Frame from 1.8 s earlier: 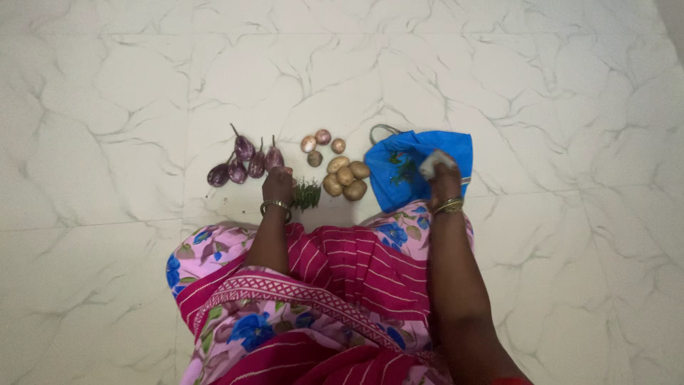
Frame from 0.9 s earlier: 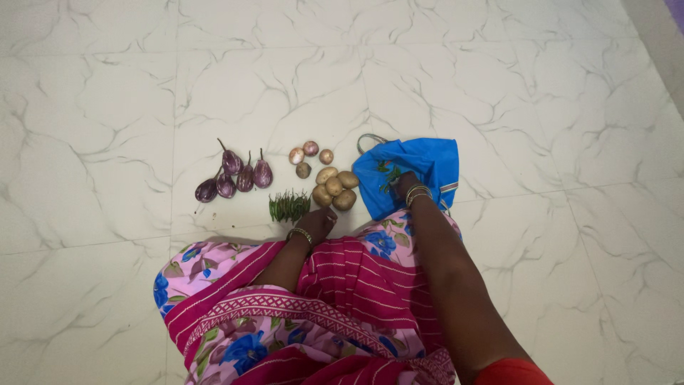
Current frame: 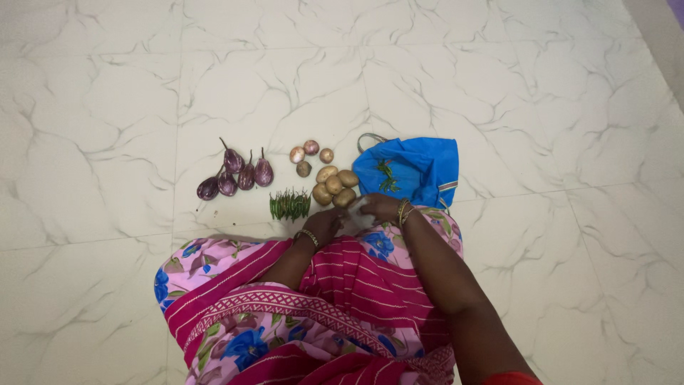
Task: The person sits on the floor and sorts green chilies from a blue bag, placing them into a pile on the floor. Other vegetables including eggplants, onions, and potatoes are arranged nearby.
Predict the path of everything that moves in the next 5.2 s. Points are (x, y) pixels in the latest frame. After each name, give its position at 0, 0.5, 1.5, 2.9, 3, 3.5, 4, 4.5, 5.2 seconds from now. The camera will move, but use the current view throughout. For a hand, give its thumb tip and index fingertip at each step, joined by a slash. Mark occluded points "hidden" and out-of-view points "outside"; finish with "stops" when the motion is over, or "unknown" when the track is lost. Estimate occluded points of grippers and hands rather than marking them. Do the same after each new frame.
white tissue: (358, 214) (375, 203) (407, 182) (378, 186) (358, 201) (337, 204) stops
pale green chili: hidden hidden hidden hidden (357, 183) (329, 195) (329, 199) (323, 199) (327, 195)
left hand: (340, 222)/(345, 215) (337, 223)/(341, 219) (336, 223)/(340, 219) (328, 211)/(327, 207) (325, 206)/(326, 205) (322, 208)/(327, 206) (327, 210)/(332, 207) (317, 201)/(319, 199) (319, 205)/(322, 206)
right hand: (362, 211)/(357, 209) (381, 185)/(383, 161) (400, 178)/(399, 169) (377, 183)/(375, 170) (359, 196)/(356, 183) (340, 197)/(341, 188) (337, 203)/(338, 192) (344, 198)/(344, 188) (342, 202)/(336, 187)

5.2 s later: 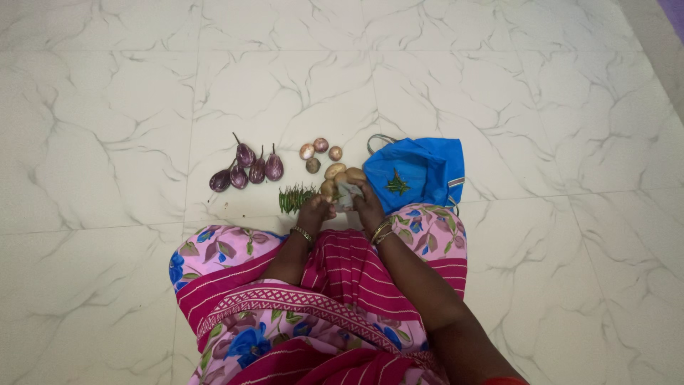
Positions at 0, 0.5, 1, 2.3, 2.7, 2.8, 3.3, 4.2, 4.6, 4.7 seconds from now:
right hand: (353, 197)/(347, 183) (342, 206)/(339, 191) (343, 204)/(341, 191) (342, 207)/(338, 194) stops

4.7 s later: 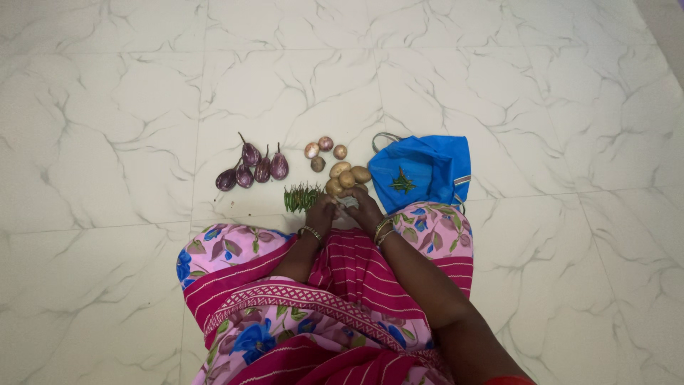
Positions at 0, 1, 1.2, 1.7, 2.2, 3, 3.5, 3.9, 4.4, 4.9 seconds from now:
white tissue: (347, 204) (342, 210) (344, 208) (343, 207) (342, 209) (338, 208) (339, 211) stops

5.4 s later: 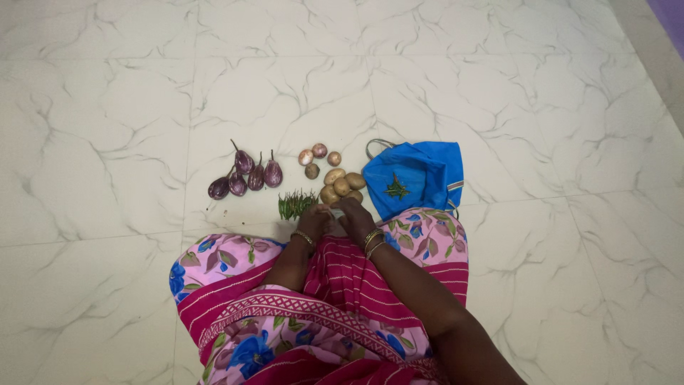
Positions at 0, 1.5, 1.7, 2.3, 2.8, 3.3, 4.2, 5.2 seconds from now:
white tissue: (337, 218) (340, 219) (347, 217) (439, 180) (395, 184) (393, 184) (373, 202) (351, 212)
pale green chili: (331, 211) hidden hidden hidden (283, 209) stops
red-orange chili: hidden hidden hidden hidden hidden hidden (373, 188) (343, 206)
left hand: (330, 214)/(330, 206) (292, 196)/(287, 197) (296, 199)/(289, 198) (296, 193)/(295, 189) (342, 229)/(341, 228) (340, 228)/(338, 226) (337, 208)/(340, 206) (334, 208)/(338, 210)
right hand: (343, 220)/(334, 206) (348, 217)/(338, 207) (353, 213)/(345, 202) (441, 178)/(445, 168) (388, 181)/(391, 184) (386, 183)/(389, 188) (379, 196)/(370, 186) (348, 220)/(348, 200)

